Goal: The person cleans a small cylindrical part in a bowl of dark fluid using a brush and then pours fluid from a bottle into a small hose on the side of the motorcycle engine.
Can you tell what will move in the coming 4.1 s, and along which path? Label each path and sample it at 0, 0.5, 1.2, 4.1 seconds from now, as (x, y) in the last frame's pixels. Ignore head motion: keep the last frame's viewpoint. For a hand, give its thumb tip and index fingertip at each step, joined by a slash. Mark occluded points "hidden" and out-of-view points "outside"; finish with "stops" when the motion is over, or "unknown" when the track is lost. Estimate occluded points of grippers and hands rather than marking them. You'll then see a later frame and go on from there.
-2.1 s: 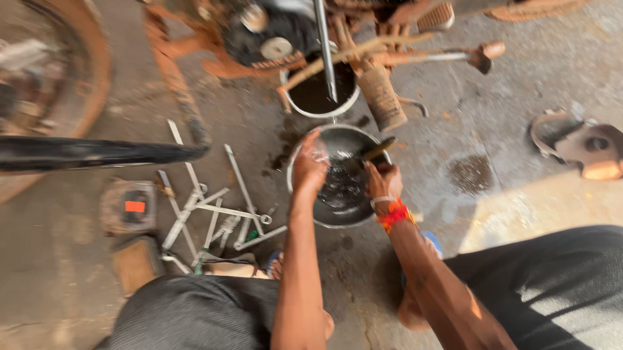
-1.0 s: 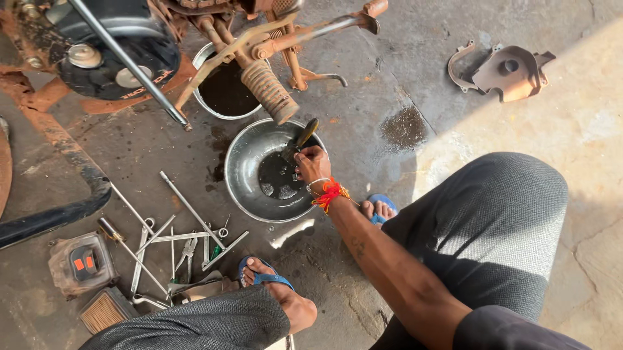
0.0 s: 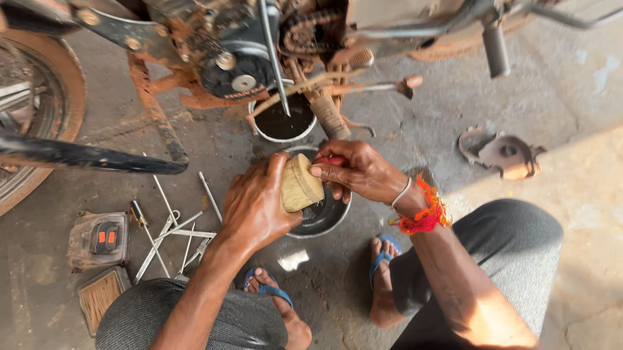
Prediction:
yellowish plastic bottle: (295, 185) (275, 166) (281, 162) hidden
red bottle cap: (331, 160) (388, 111) (341, 133) hidden
left hand: (296, 214)/(284, 155) (282, 198)/(259, 144) (299, 189)/(273, 140) (250, 135)/(235, 102)
right hand: (315, 171)/(313, 168) (372, 128)/(382, 105) (337, 132)/(352, 90) (362, 19)/outside

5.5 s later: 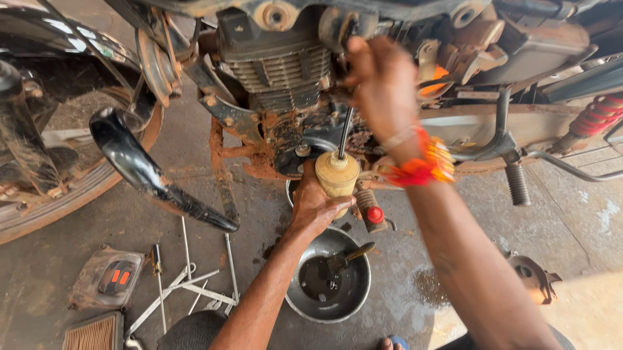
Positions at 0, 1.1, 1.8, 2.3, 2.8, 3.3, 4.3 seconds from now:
yellowish plastic bottle: (337, 180) (340, 192) (341, 188) (339, 185) (340, 174) stops
red bottle cap: (375, 214) (375, 214) (375, 214) (375, 214) (375, 214) (384, 205) (391, 204)
black rubber hose: (347, 126) (381, 121) (384, 114) (364, 130) stops
left hand: (356, 198)/(330, 162) (354, 215)/(336, 174) (356, 212)/(337, 173) (357, 206)/(333, 167) (360, 196)/(333, 155) stops
right hand: (360, 40)/(363, 63) (368, 148)/(368, 151) (367, 146)/(370, 153) (393, 159)/(387, 154) (410, 202)/(412, 194) (377, 223)/(383, 192) (384, 216)/(383, 195)

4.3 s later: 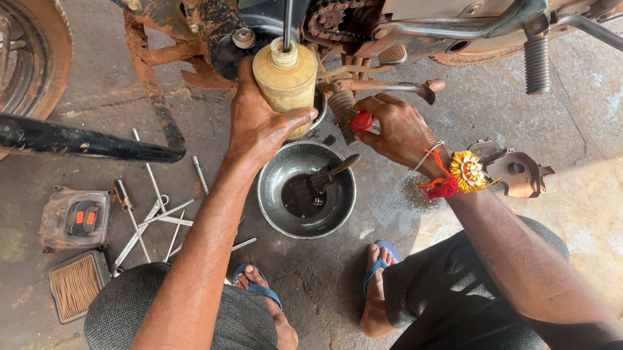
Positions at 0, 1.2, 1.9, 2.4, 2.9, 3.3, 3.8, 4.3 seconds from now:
yellowish plastic bottle: (286, 84) (289, 86) (292, 86) (293, 88) (301, 97) (305, 100) (307, 102) (302, 104)
black rubber hose: (288, 25) (288, 25) (288, 25) (288, 25) (302, 33) (309, 19) (320, 9) (339, 4)
left hand: (315, 113)/(276, 59) (317, 115)/(278, 60) (318, 114)/(280, 62) (325, 117)/(285, 70) (324, 127)/(292, 75) (325, 130)/(295, 81) (325, 136)/(298, 81) (321, 137)/(295, 77)
right hand: (360, 137)/(358, 110) (380, 143)/(380, 98) (376, 133)/(377, 100) (306, 100)/(323, 50) (296, 65)/(309, 41) (302, 55)/(305, 53) (315, 65)/(330, 61) (321, 54)/(332, 54)

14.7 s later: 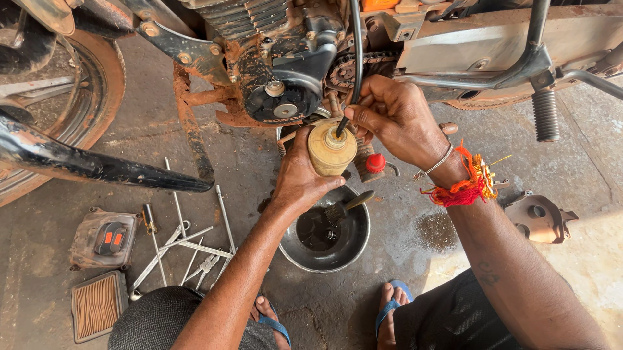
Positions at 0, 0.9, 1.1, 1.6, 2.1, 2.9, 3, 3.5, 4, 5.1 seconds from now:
black rubber hose: (359, 66) (358, 70) (358, 70) (357, 70) (359, 70) (358, 69) (357, 68) (358, 71) (360, 72) (356, 82)

